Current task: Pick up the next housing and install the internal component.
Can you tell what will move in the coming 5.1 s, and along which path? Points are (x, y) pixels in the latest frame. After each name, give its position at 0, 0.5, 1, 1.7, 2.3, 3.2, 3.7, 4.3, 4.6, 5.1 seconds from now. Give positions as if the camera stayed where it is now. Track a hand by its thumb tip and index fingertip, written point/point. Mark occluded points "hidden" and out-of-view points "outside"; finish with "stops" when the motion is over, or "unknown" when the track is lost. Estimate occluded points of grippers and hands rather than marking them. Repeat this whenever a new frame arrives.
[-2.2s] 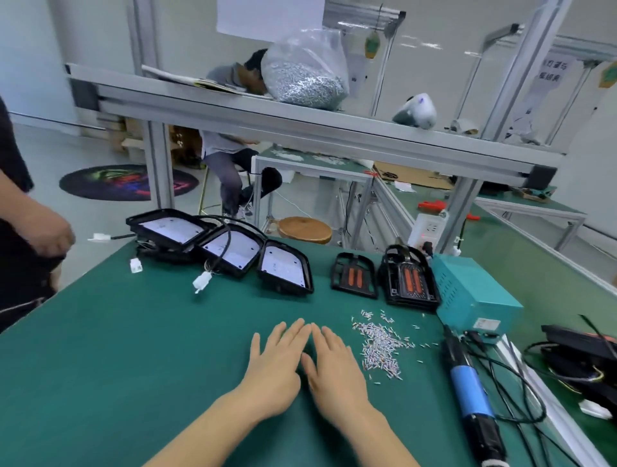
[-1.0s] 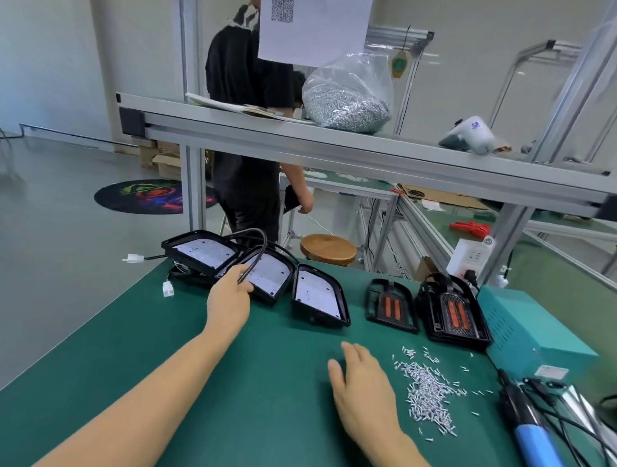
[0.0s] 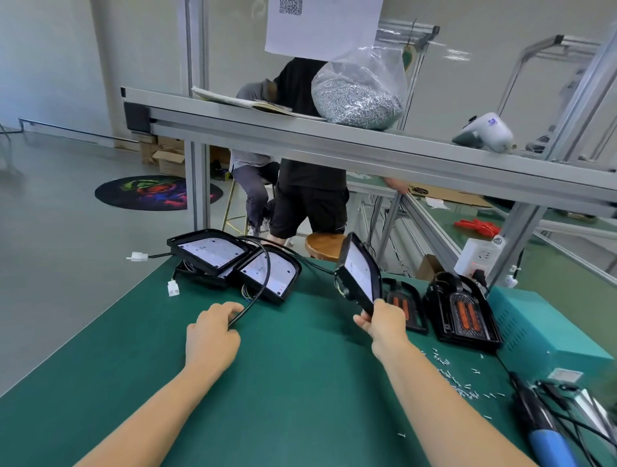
black lamp housing with white LED board and cable: (358, 273) (353, 304) (339, 398) (325, 385) (343, 394) (410, 364) (415, 379) (362, 377) (336, 368) (343, 378)
left hand: (224, 333)/(243, 308) (311, 268)/(318, 280) (318, 276)/(318, 263) (296, 289)/(288, 280) (253, 335)/(259, 340) (236, 354)/(227, 360) (259, 421)/(304, 447) (283, 370)/(305, 372) (312, 369)/(315, 352) (314, 343)/(320, 343)
right hand: (376, 307)/(368, 306) (387, 339)/(377, 341) (387, 384)/(389, 401) (372, 364)/(377, 382) (395, 390)/(399, 406) (447, 403)/(427, 399) (466, 402)/(454, 406) (416, 385)/(409, 401) (385, 372)/(374, 381) (389, 402)/(414, 419)

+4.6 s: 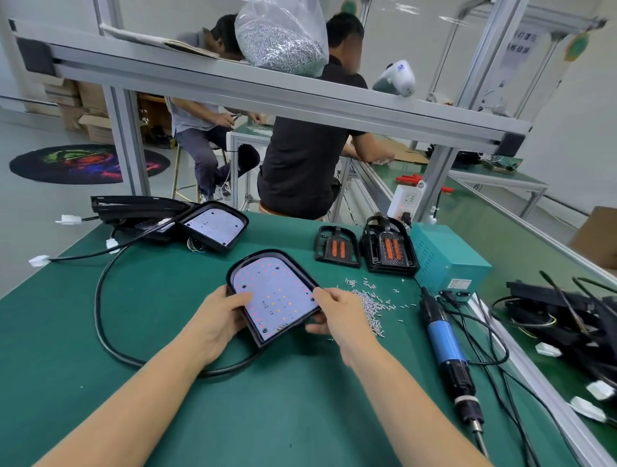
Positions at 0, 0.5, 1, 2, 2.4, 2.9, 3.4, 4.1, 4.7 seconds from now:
black lamp housing with white LED board and cable: (275, 296) (282, 303) (283, 313) (283, 311) (285, 311) (281, 313) (272, 314) (276, 320) (281, 327)
black insert frame with two orange strips: (337, 246) (337, 246) (337, 246) (334, 241) (334, 240) (294, 231) (270, 309) (275, 318) (292, 323)
left hand: (253, 298)/(257, 285) (256, 279)/(262, 279) (251, 294)/(253, 277) (250, 291)/(252, 272) (245, 279)/(254, 274) (238, 272)/(258, 279) (221, 269)/(259, 277) (246, 294)/(254, 285) (223, 315)/(231, 307)
right hand: (315, 292)/(306, 300) (319, 315)/(337, 324) (322, 261)/(337, 253) (318, 249)/(340, 246) (324, 251)/(347, 245) (292, 256)/(307, 252) (267, 336)/(287, 285) (273, 341)/(290, 303) (408, 325)/(418, 307)

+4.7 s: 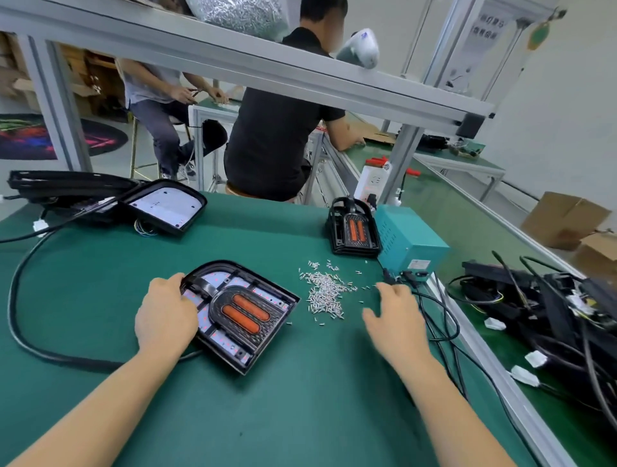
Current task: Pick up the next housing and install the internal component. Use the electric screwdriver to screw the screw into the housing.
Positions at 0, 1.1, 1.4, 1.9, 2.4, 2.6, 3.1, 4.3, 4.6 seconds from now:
blue and black electric screwdriver: (389, 281) (419, 299) (423, 288) (434, 284) (420, 231) (395, 220) (372, 215) (339, 213) (317, 211)
small silver screw: hidden hidden hidden hidden (267, 279) (253, 273) (238, 275) (232, 269) (226, 271)
left hand: (172, 303)/(183, 294) (311, 311)/(318, 314) (311, 309)/(319, 315) (336, 288)/(338, 295) (267, 282)/(263, 278) (247, 283)/(249, 275) (237, 287)/(238, 275) (227, 283)/(202, 294) (238, 283)/(207, 278)
right hand: (367, 306)/(377, 289) (395, 295)/(398, 280) (399, 279)/(405, 263) (411, 263)/(425, 254) (410, 202)/(422, 200) (379, 186)/(396, 191) (351, 183)/(365, 179) (313, 196)/(332, 185) (290, 198)/(306, 187)

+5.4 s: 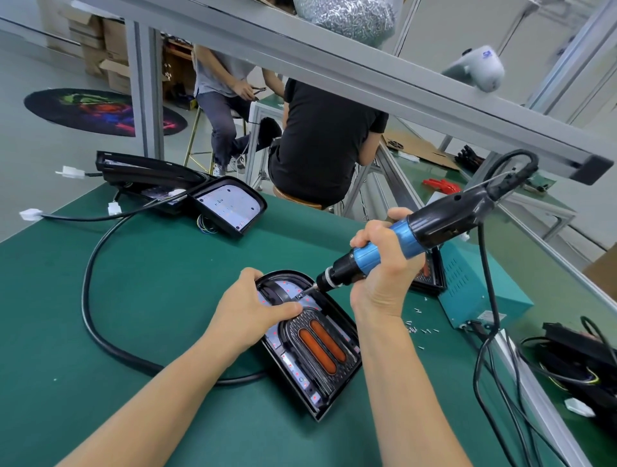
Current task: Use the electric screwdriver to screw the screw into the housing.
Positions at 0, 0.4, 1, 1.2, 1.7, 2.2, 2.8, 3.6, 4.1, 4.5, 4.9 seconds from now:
blue and black electric screwdriver: (393, 245) (388, 249) (390, 250) (385, 252) (376, 232) (378, 238) (543, 343) (581, 404) (580, 406) (584, 410) (568, 404)
left hand: (300, 304)/(271, 283) (296, 304)/(266, 287) (298, 304)/(268, 286) (298, 304)/(267, 288) (301, 302)/(272, 284) (299, 306)/(274, 288) (285, 302)/(261, 271) (344, 336)/(356, 348) (348, 333)/(363, 349) (346, 332)/(361, 350) (346, 347)/(355, 357)
right hand: (366, 228)/(385, 215) (360, 236)/(375, 207) (362, 236)/(382, 235) (356, 240)/(378, 238) (350, 214)/(361, 204) (352, 217)/(368, 205) (540, 300)/(568, 309) (566, 360)/(597, 363) (562, 360)/(595, 362) (564, 363)/(600, 366) (546, 356)/(588, 362)

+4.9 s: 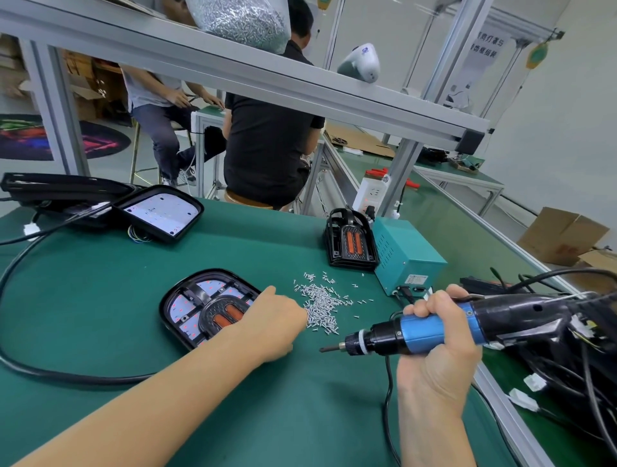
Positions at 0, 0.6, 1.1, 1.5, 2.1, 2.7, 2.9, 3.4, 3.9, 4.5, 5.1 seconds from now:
blue and black electric screwdriver: (442, 328) (448, 324) (400, 276) (377, 258) (374, 263) (357, 272) (363, 273) (450, 306) (458, 305) (451, 302) (456, 300)
small silver screw: hidden hidden (255, 308) (241, 295) (265, 306) (265, 316) hidden hidden hidden hidden hidden
left hand: (283, 326)/(287, 331) (308, 301)/(307, 309) (254, 304)/(252, 295) (240, 301)/(245, 297) (238, 297)/(241, 308) (252, 301)/(253, 313) (252, 300)/(254, 311) (307, 286)/(319, 293) (287, 288)/(296, 294) (300, 319)/(302, 312) (311, 302)/(311, 304)
right hand: (427, 294)/(451, 291) (439, 288)/(465, 286) (396, 242)/(415, 243) (367, 221)/(384, 216) (355, 235)/(373, 223) (339, 245)/(351, 244) (347, 247)/(363, 238) (437, 275)/(459, 268) (444, 273)/(466, 268) (436, 269)/(458, 263) (441, 266)/(463, 261)

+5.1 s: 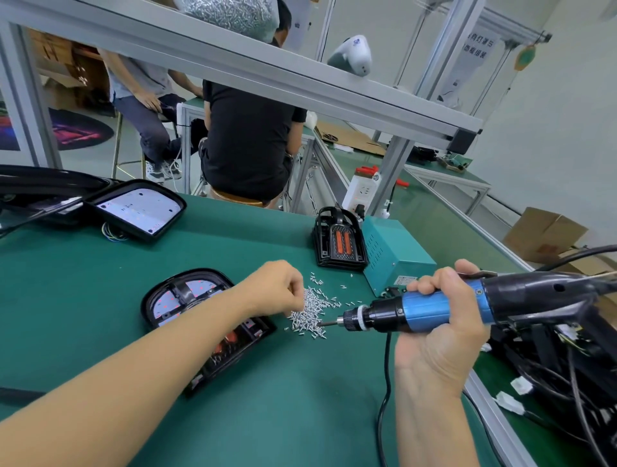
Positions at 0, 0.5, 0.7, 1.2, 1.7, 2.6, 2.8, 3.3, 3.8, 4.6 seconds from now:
blue and black electric screwdriver: (447, 307) (385, 264) (343, 247) (273, 228) (222, 248) (264, 255) (359, 285) (442, 335) (446, 326) (405, 294)
small silver screw: hidden hidden hidden (160, 286) (119, 328) hidden hidden hidden hidden hidden
left hand: (297, 306)/(297, 307) (222, 277)/(231, 272) (180, 279)/(184, 279) (146, 285)/(148, 282) (138, 306)/(139, 310) (144, 303)/(147, 308) (178, 286)/(181, 289) (292, 304)/(300, 306) (286, 296)/(287, 304) (257, 302)/(258, 314)
right hand: (432, 272)/(456, 266) (376, 229)/(393, 221) (329, 212)/(349, 204) (253, 194)/(275, 183) (197, 225)/(209, 216) (241, 227)/(262, 213) (347, 250)/(367, 241) (431, 301)/(456, 297) (434, 293)/(459, 289) (402, 257)/(416, 251)

